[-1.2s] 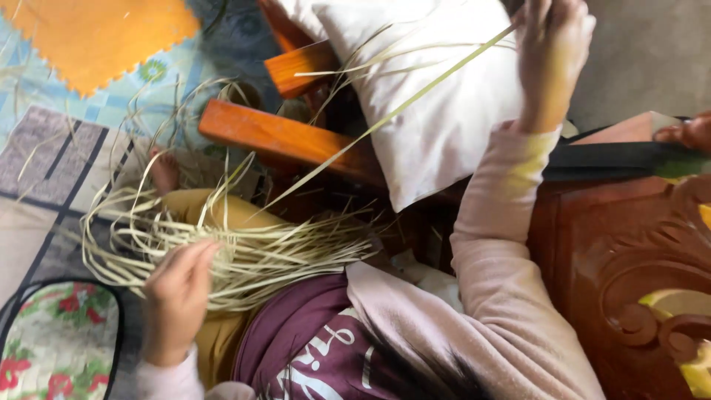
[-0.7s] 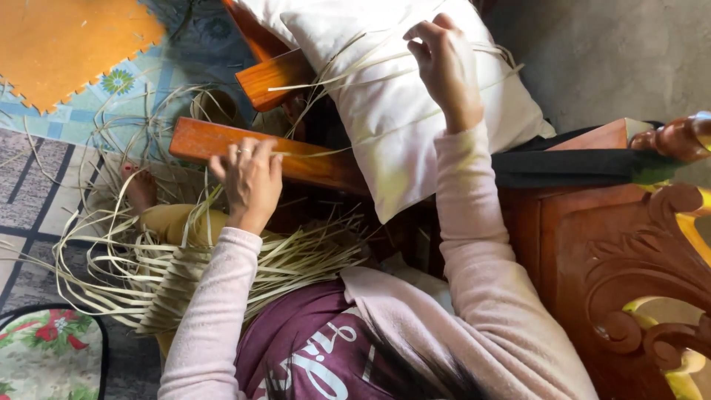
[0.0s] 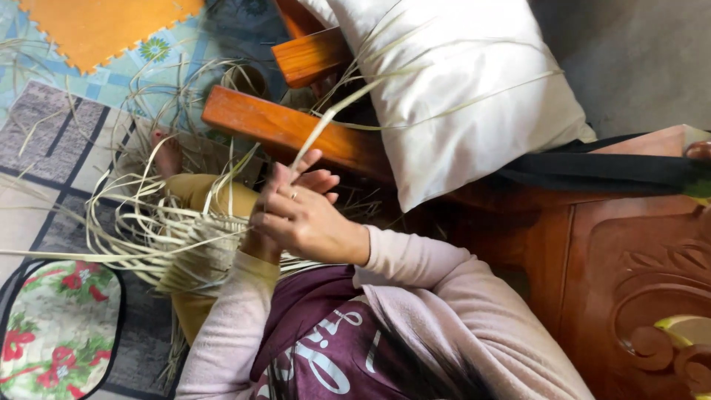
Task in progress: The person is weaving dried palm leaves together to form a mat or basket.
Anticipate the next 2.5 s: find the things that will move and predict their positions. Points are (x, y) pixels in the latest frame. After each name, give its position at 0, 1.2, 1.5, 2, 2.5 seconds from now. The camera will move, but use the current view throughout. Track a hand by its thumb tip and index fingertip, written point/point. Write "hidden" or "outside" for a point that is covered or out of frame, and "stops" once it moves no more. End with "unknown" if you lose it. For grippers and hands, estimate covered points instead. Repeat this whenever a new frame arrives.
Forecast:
wide dried palm leaf strip: (325, 119) (227, 194) (216, 211) (121, 289) (206, 208)
left hand: (280, 174)/(312, 157) (163, 308)/(171, 307) (189, 307)/(200, 304) (129, 292)/(131, 283) (190, 259)/(186, 253)
right hand: (257, 212)/(257, 207) (245, 148)/(227, 145) (219, 145)/(206, 155) (142, 190)/(151, 152) (197, 250)/(193, 247)

